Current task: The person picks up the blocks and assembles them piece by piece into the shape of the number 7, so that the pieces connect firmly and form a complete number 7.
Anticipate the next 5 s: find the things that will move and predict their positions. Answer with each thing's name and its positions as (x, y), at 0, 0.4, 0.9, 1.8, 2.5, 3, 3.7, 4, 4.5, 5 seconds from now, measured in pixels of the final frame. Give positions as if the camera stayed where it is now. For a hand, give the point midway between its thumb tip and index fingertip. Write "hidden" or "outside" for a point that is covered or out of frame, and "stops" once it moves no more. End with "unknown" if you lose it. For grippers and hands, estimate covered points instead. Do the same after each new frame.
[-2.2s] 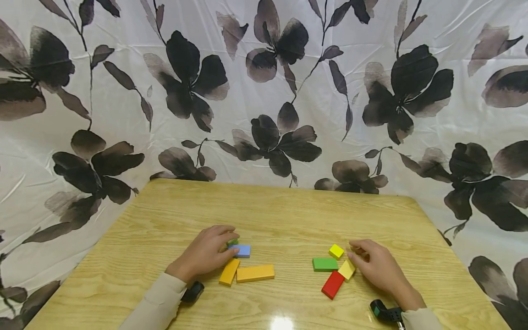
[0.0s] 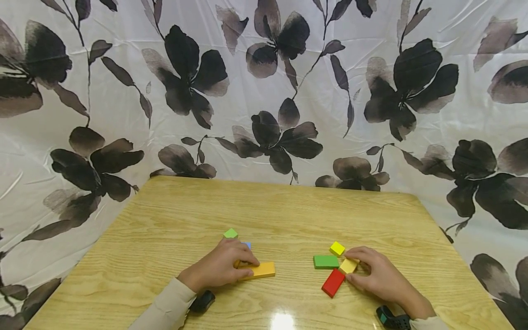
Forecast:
pale yellow rectangular block: (349, 265) (349, 260) (343, 252) (318, 248) (299, 255) (296, 258) (288, 271) (287, 274) stops
right hand: (334, 263) (335, 257) (331, 250) (305, 247) (286, 254) (283, 258) (278, 269) (277, 273) (275, 276) (275, 278)

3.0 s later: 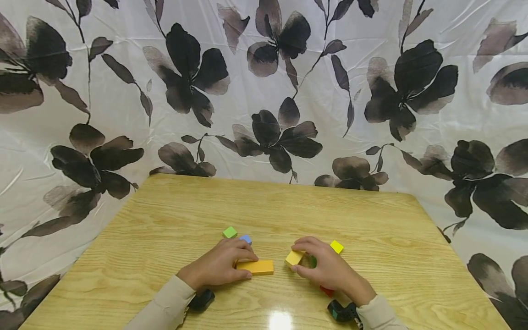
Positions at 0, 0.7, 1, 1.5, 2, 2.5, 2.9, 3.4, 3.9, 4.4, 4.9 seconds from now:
pale yellow rectangular block: (295, 257) (287, 270) (286, 272) (285, 274) (285, 275) stops
right hand: (283, 257) (277, 268) (276, 271) (274, 275) (274, 276) (274, 276) (274, 278) (272, 280) (276, 274) (297, 254) (315, 250)

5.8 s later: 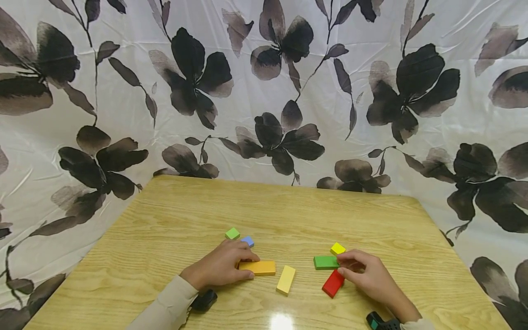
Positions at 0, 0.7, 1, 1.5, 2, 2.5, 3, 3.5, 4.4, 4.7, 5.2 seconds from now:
red rectangular block: (333, 283) (333, 283) (333, 286) (334, 287) (332, 286) (333, 289) (333, 291) (333, 290) (336, 277) (338, 272) (341, 267)
right hand: (327, 261) (327, 267) (327, 269) (326, 273) (325, 275) (325, 277) (328, 280) (328, 279) (332, 267) (334, 263) (335, 255)

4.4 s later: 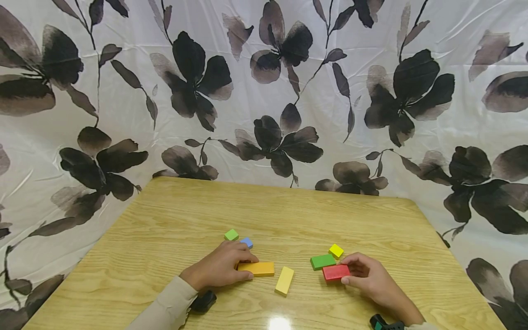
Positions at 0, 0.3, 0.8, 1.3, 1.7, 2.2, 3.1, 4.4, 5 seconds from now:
red rectangular block: (336, 272) (338, 268) (340, 263) (338, 256) (334, 252) (327, 246) (312, 243) (299, 250) (297, 251)
right hand: (331, 268) (333, 263) (334, 256) (333, 251) (328, 245) (322, 239) (306, 234) (292, 240) (289, 241)

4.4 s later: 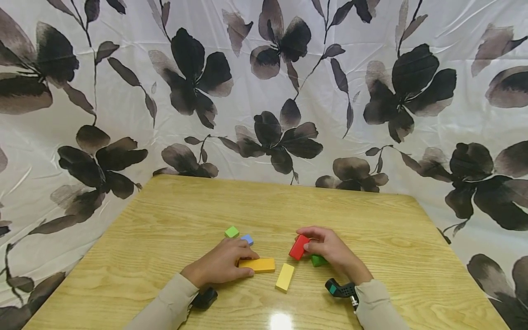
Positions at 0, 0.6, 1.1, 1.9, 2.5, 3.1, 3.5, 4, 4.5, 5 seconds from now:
right hand: (292, 237) (289, 238) (287, 241) stops

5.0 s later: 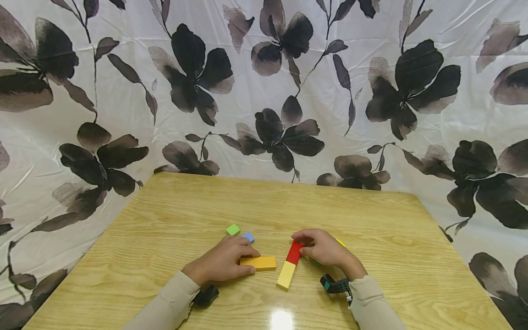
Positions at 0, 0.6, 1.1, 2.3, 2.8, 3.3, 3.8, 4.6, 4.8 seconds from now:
right hand: (287, 243) (287, 242) (286, 242) (288, 239) (301, 233) (311, 236) (319, 242) (319, 249) (318, 250)

